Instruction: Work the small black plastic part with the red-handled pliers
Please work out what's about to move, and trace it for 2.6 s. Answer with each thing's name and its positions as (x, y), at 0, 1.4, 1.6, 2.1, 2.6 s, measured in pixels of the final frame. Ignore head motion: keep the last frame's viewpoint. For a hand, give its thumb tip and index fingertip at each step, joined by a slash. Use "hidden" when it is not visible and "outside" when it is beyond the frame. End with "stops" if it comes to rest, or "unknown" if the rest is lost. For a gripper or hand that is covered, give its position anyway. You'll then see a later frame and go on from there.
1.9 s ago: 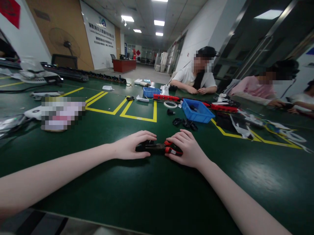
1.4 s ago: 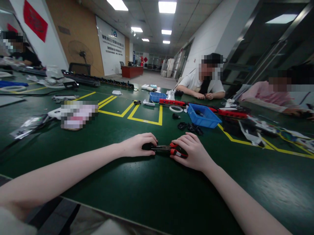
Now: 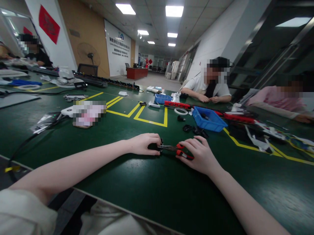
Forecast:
left hand: (158, 155)/(159, 148) (159, 147)/(159, 149) (159, 146)/(159, 149) (158, 145)/(158, 148) (157, 149)/(154, 147)

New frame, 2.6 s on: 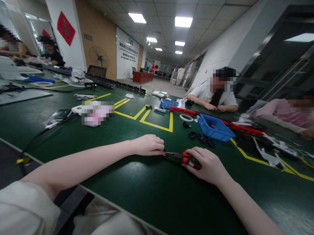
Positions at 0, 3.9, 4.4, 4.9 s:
left hand: (164, 154)/(160, 152) (161, 156)/(166, 150) stops

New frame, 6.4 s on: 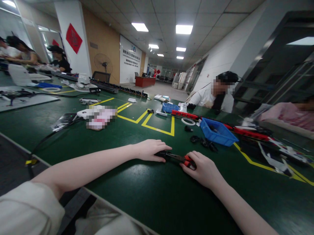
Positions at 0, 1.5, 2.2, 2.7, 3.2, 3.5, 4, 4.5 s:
right hand: (183, 163)/(187, 162) (190, 162)/(187, 158) stops

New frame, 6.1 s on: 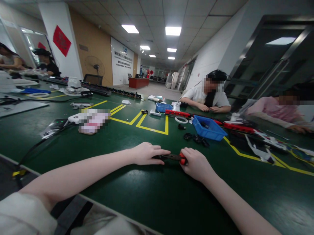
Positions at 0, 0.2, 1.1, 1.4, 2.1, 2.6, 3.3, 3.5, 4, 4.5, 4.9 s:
left hand: (164, 164)/(170, 152) (164, 164)/(169, 153) (160, 158)/(167, 156) (160, 160)/(167, 156) (161, 163)/(169, 158) (163, 163)/(168, 158) (163, 167)/(167, 160) (164, 168)/(166, 160) (161, 166)/(167, 159) (161, 161)/(167, 153) (162, 162)/(168, 153)

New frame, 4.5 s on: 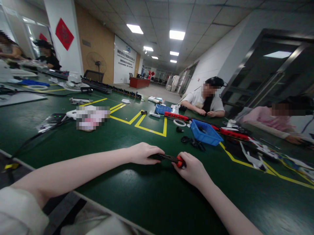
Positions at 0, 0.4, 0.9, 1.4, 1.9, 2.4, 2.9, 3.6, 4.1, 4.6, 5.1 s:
small black plastic part: (156, 157) (157, 158) (160, 159) (157, 159) (157, 159) (157, 160) (158, 159) (159, 158) (155, 153) stops
left hand: (157, 162)/(164, 154) (158, 163)/(165, 154) (156, 159)/(167, 154) (159, 166)/(166, 155) (160, 165)/(166, 156) (159, 167)/(165, 157) (159, 164)/(166, 156) (160, 163)/(164, 158) (158, 157)/(161, 153) (156, 152)/(159, 152) (157, 152)/(158, 153)
right hand: (176, 162)/(178, 163) (177, 162)/(178, 161) (178, 163)/(179, 162) (177, 164)/(178, 163) (177, 164)/(178, 163) (177, 164)/(178, 162) (176, 163)/(178, 162) (174, 168)/(174, 156) (176, 161)/(176, 154) (177, 163)/(179, 158) (181, 164)/(180, 158)

